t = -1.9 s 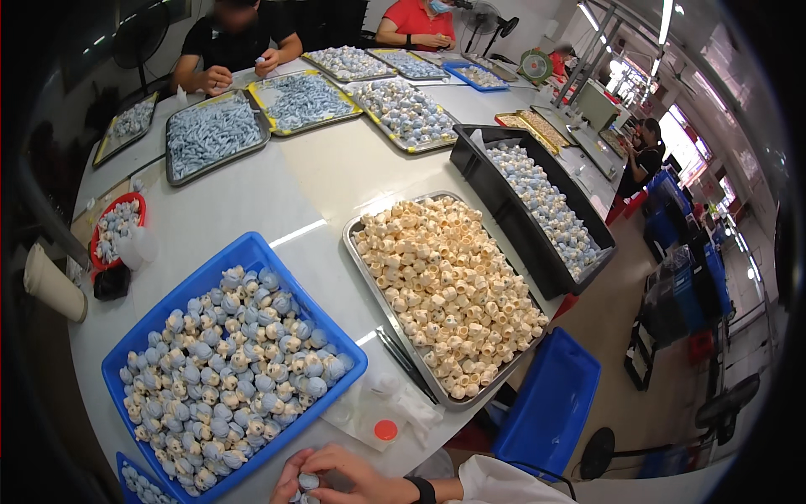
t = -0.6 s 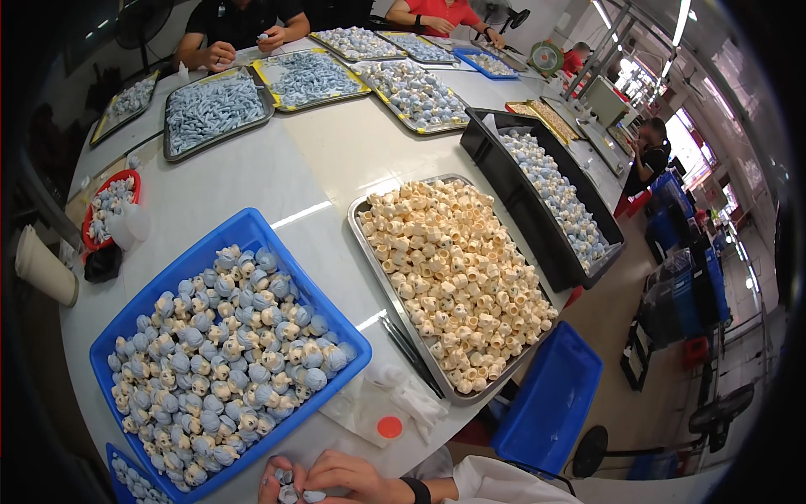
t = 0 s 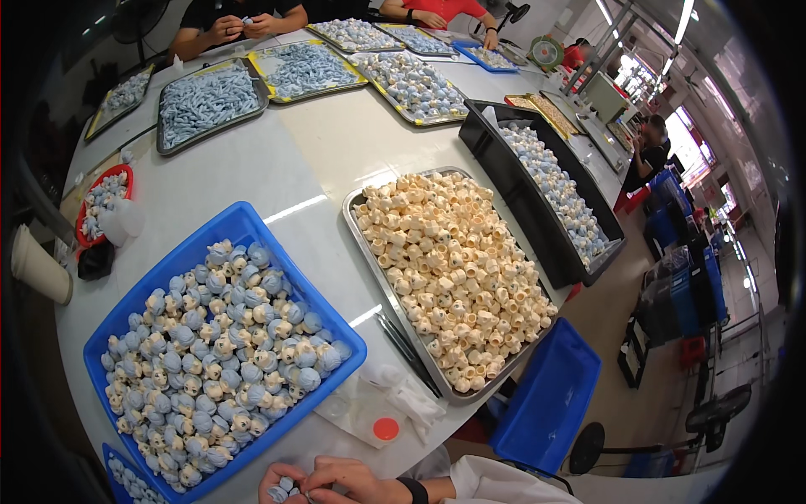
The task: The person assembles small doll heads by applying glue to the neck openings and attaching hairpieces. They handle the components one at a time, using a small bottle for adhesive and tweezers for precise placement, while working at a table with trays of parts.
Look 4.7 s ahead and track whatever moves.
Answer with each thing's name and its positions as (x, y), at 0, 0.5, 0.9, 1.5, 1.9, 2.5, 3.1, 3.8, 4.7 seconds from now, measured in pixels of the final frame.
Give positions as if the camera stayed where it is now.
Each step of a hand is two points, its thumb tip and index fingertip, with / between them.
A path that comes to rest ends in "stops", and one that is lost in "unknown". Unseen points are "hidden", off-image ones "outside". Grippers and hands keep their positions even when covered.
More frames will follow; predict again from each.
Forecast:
bunch of light blue doll hairpieces: (286, 490) (295, 493) (290, 494) (294, 495) (295, 497) (278, 492) (255, 498) hidden (288, 493)
left hand: (304, 495)/(298, 473) (303, 494)/(311, 481) (288, 488)/(296, 479) (296, 498)/(307, 480) (294, 500)/(308, 479) (267, 480)/(281, 474) outside/(331, 488) outside/(330, 491) (269, 478)/(297, 477)
right hand: (312, 497)/(313, 490) (312, 502)/(314, 481) (309, 501)/(292, 481) outside/(288, 479) outside/(291, 483) outside/(309, 501) outside/(308, 494) outside/(319, 490) outside/(307, 494)

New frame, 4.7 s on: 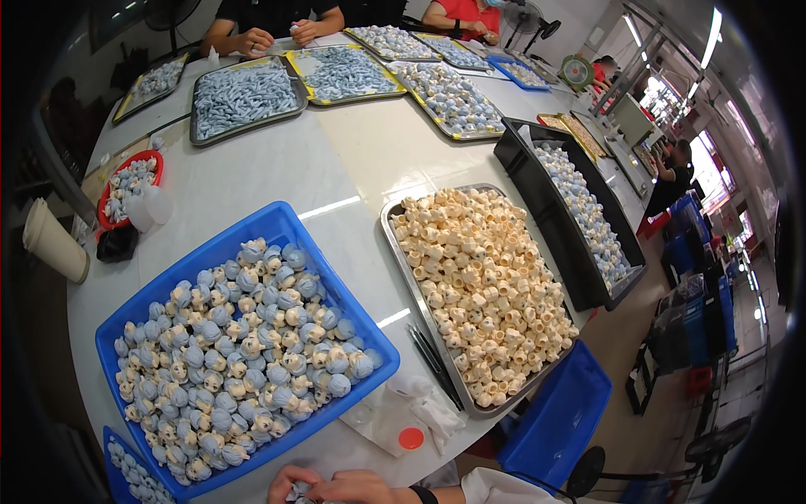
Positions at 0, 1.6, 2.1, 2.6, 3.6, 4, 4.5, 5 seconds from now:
bunch of light blue doll hairpieces: (300, 494) (279, 489) (249, 468) (288, 494) outside (318, 500) outside outside
left hand: (282, 478)/(310, 479) (249, 479)/(276, 466) (225, 439)/(245, 435) (273, 487)/(288, 473) outside/(320, 492) outside/(328, 487) outside outside

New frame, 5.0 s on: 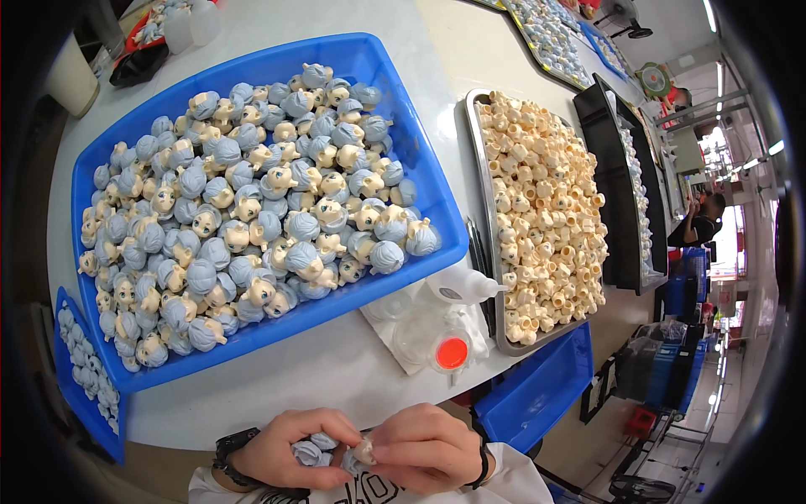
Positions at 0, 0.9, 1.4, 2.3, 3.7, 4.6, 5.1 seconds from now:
bunch of light blue doll hairpieces: (320, 451) (309, 441) stops
small white glue bottle: (463, 286) (463, 286) (488, 285) (517, 388) stops
cream doll head: (365, 451) (351, 449) (342, 436) (348, 442) stops
left hand: (349, 479)/(357, 444) (336, 464)/(353, 433) (327, 452)/(343, 421) (331, 461)/(351, 428) stops
right hand: (370, 464)/(378, 453) (470, 426)/(490, 407) (484, 304)/(496, 276) (511, 404)/(511, 357) stops

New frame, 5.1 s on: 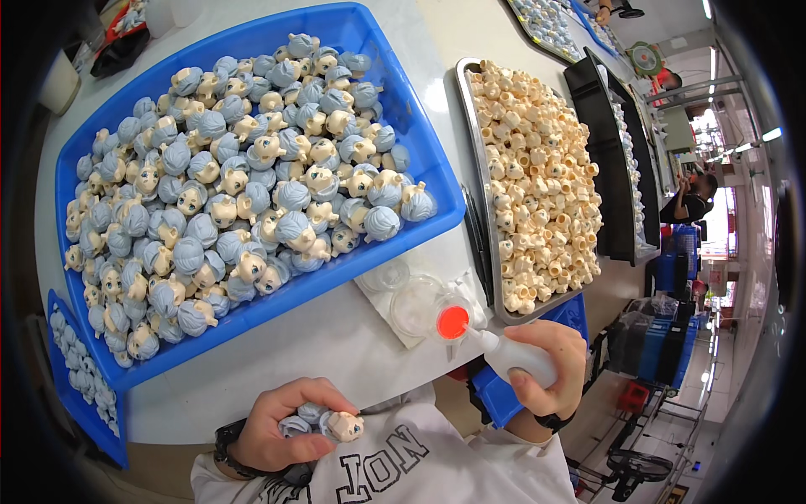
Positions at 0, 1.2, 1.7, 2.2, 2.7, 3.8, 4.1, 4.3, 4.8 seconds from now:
small white glue bottle: (519, 359) (466, 245) stops
cream doll head: (346, 426) (342, 426) (334, 420) (333, 422) (331, 419) (339, 416) (342, 418) (342, 418) (348, 428)
left hand: (328, 446)/(348, 410) (325, 444)/(343, 409) (319, 435)/(334, 402) (317, 436)/(331, 403) (318, 437)/(334, 402) (324, 434)/(339, 400) (326, 436)/(342, 402) (328, 435)/(342, 402) (332, 448)/(346, 417)
right hand: (514, 374)/(513, 331) (471, 266)/(485, 230) (498, 311)/(505, 299) (501, 318)/(508, 313) (509, 319)/(513, 318) (503, 323)/(511, 316) (501, 331)/(512, 321) (505, 337)/(516, 330) (361, 443)/(350, 426)

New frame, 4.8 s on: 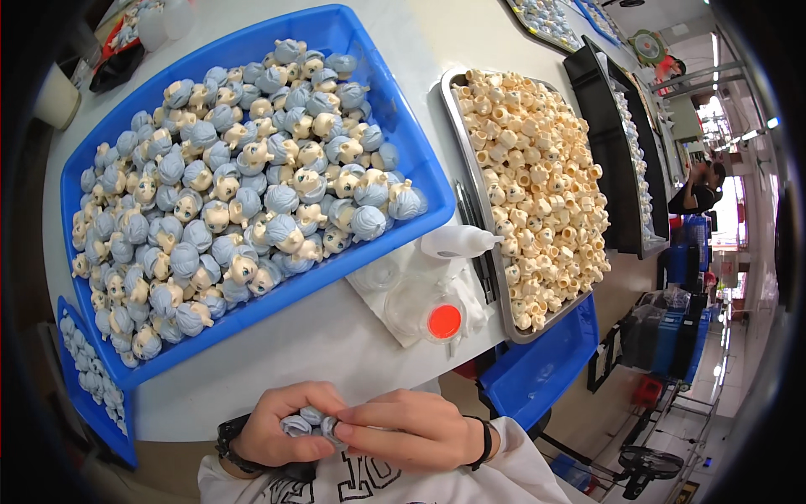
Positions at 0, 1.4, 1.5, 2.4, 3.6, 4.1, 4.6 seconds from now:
bunch of light blue doll hairpieces: (310, 423) (313, 406) (314, 408) (311, 407) (258, 409) (283, 397) (298, 406)
cream doll head: (344, 428) (467, 341) (439, 396) (357, 409) hidden hidden hidden
cream doll head: hidden hidden hidden hidden (553, 299) (421, 439) (354, 423)
left hand: (328, 448)/(343, 418) (340, 428)/(343, 385) (342, 430)/(343, 388) (333, 397)/(353, 394) (251, 428)/(254, 360) (281, 379)/(315, 372) (314, 426)/(331, 397)
right hand: (357, 443)/(345, 427) (464, 357)/(475, 348) (436, 397)/(447, 389) (340, 433)/(344, 386) (537, 306)/(553, 292) (412, 434)/(412, 408) (360, 436)/(350, 409)

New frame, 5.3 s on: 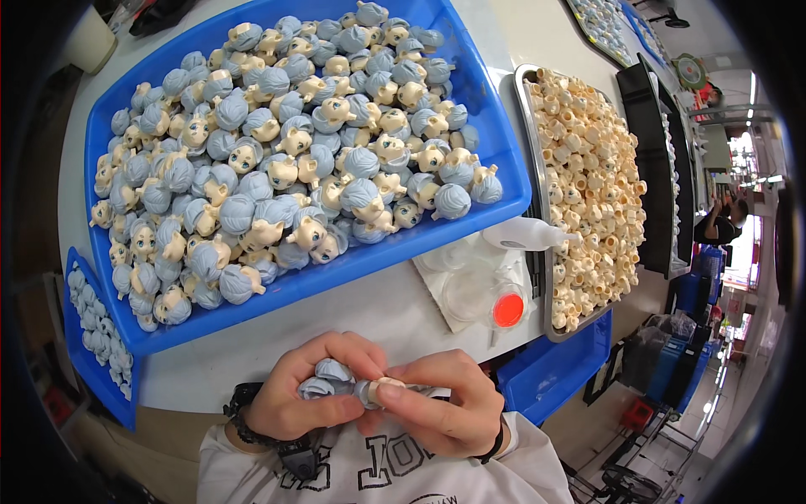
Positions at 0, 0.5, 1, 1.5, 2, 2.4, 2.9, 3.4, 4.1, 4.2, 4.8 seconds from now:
bunch of light blue doll hairpieces: (332, 382) (325, 377) (342, 390) (343, 384) (339, 387) (329, 392) (335, 377) (334, 372) (320, 411) (310, 409) (238, 390)
cream doll head: (387, 392) (541, 334) (521, 319) (504, 360) (394, 399) (392, 404) (392, 389) (395, 381) (326, 371) (315, 364) hidden
left hand: (356, 405)/(372, 369) (326, 386)/(358, 355) (355, 409)/(375, 373) (365, 411)/(374, 367) (375, 418)/(377, 373) (375, 420)/(379, 382) (373, 399)/(378, 376) (377, 388)/(378, 373) (291, 382)/(375, 376) (286, 380)/(371, 375) (197, 352)/(285, 341)
right hand: (397, 401)/(381, 391) (524, 351)/(553, 321) (513, 330)/(531, 303) (476, 375)/(506, 356) (398, 416)/(408, 387) (389, 427)/(397, 385) (369, 408)/(390, 364) (374, 403)/(395, 355) (543, 402)/(581, 368) (575, 367)/(602, 339) (564, 313)/(571, 293)

